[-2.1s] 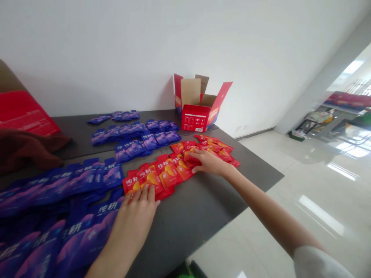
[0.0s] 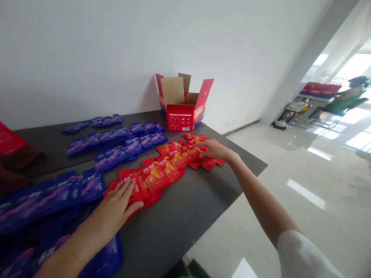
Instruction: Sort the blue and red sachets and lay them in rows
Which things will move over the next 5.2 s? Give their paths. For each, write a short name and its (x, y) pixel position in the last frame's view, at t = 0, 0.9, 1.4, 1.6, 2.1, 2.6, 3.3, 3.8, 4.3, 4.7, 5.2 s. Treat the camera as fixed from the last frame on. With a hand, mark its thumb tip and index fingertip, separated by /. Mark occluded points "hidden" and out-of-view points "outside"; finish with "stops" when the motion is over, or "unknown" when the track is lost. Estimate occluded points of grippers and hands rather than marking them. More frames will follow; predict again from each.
red sachet: (200, 150) (201, 149) (202, 152) (200, 152) (143, 176) (138, 185) (148, 180) stops
red sachet: hidden hidden hidden hidden (196, 137) (196, 137) (196, 137) (195, 138) (189, 143) (174, 168) (170, 165)
left hand: (140, 202)/(134, 182) (141, 205)/(132, 185) (141, 204)/(133, 184) (142, 204)/(133, 184) (141, 203)/(132, 186) (134, 198)/(129, 182) (147, 199)/(143, 181) (149, 196)/(140, 183) (147, 195)/(139, 181) stops
right hand: (202, 154)/(194, 146) (207, 156)/(199, 146) (208, 158)/(201, 154) (208, 160)/(201, 156) (154, 185)/(147, 177) (147, 202)/(146, 197) (199, 142)/(191, 132) (201, 143)/(198, 138) (198, 151)/(191, 146) (185, 178)/(177, 173) (173, 179)/(170, 175)

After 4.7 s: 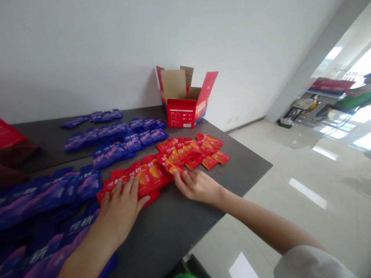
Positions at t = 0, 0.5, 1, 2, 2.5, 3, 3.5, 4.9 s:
red sachet: hidden hidden hidden (167, 145) (167, 145) (167, 145) (168, 144) (181, 160)
left hand: (143, 196)/(135, 178) (142, 195)/(136, 178) (144, 198)/(136, 179) (181, 183)/(176, 166) (175, 181)/(174, 170) (176, 181)/(173, 170) (176, 181)/(173, 170) (174, 185)/(173, 175)
right hand: (184, 177)/(176, 172) (172, 178)/(169, 173) unknown

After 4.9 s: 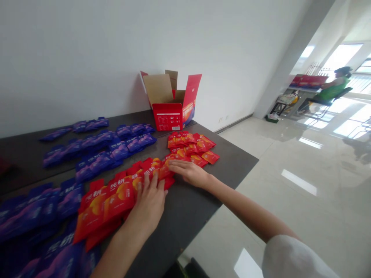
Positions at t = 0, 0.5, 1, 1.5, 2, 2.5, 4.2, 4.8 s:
red sachet: hidden hidden (189, 138) (189, 138) (188, 137) (194, 129) (141, 173) (139, 172)
left hand: (163, 190)/(162, 180) (158, 186)/(155, 179) (161, 182)/(152, 179) (177, 175)/(169, 162) (173, 170)/(170, 163) (174, 176)/(169, 165) (137, 181)/(134, 173) (150, 186)/(144, 176)
right hand: (181, 171)/(166, 170) (177, 170)/(166, 163) (172, 171)/(163, 170) (186, 149)/(176, 146) (190, 142)/(184, 140) (196, 135)/(191, 127) (144, 191)/(144, 187) (181, 147)/(177, 140)

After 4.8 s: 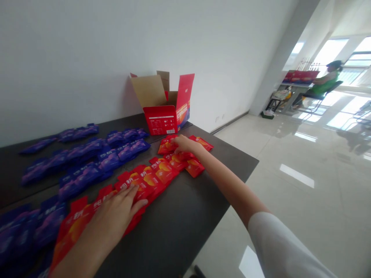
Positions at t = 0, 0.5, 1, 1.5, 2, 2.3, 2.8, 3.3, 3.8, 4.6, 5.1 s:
red sachet: (174, 143) (173, 145) (149, 175) (149, 176) (152, 175) (152, 175) (152, 175) hidden hidden hidden hidden
red sachet: (165, 147) (165, 147) (165, 147) (165, 147) (160, 147) (159, 148) (157, 152) (161, 168) stops
left hand: (143, 199)/(137, 187) (142, 200)/(138, 187) (142, 200)/(139, 187) (154, 187)/(146, 172) (153, 190)/(151, 176) (160, 189)/(152, 176) (160, 189)/(153, 176) (158, 189)/(150, 175) (167, 174)/(160, 162) (165, 186)/(159, 169) (161, 188)/(155, 171)
right hand: (176, 152)/(172, 144) (180, 146)/(171, 145) (160, 185)/(154, 182) (162, 193)/(159, 192) (160, 153)/(156, 142) (160, 154)/(159, 150) (174, 147)/(164, 147) (173, 177)/(167, 173) (173, 180)/(169, 178) (180, 166)/(172, 159) (180, 158)/(171, 153)

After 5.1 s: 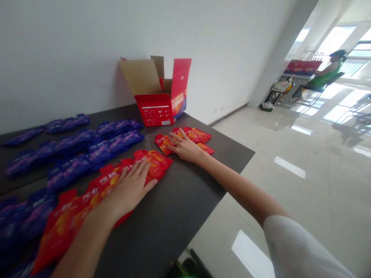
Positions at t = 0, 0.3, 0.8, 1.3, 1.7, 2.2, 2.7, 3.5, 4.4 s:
red sachet: (165, 144) (164, 143) (165, 149) (167, 151) (166, 151) (158, 161) (160, 160) (159, 158) hidden
left hand: (155, 180)/(149, 163) (155, 179)/(149, 163) (156, 175)/(151, 159) (140, 181)/(131, 161) (132, 187)/(131, 172) (134, 187)/(129, 172) (137, 185)/(135, 170) (151, 180)/(147, 165) (172, 165)/(169, 156)
right hand: (175, 150)/(165, 145) (170, 154)/(159, 151) (177, 159)/(168, 161) (178, 161)/(169, 164) (163, 156)/(160, 151) (160, 164)/(163, 161) (172, 163)/(167, 154) (183, 159)/(180, 159) (200, 142)/(189, 136)

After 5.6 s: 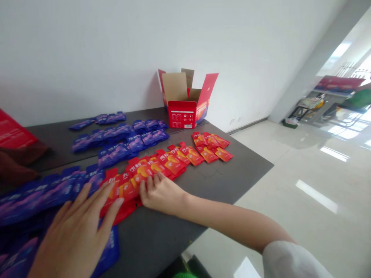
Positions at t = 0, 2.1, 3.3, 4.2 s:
red sachet: (141, 179) (109, 193) (124, 181) (124, 181)
red sachet: (193, 156) (193, 156) (195, 156) (192, 135)
right hand: (146, 190)/(145, 184) (106, 208)/(108, 196) (200, 169)/(190, 156) (200, 144)/(193, 139)

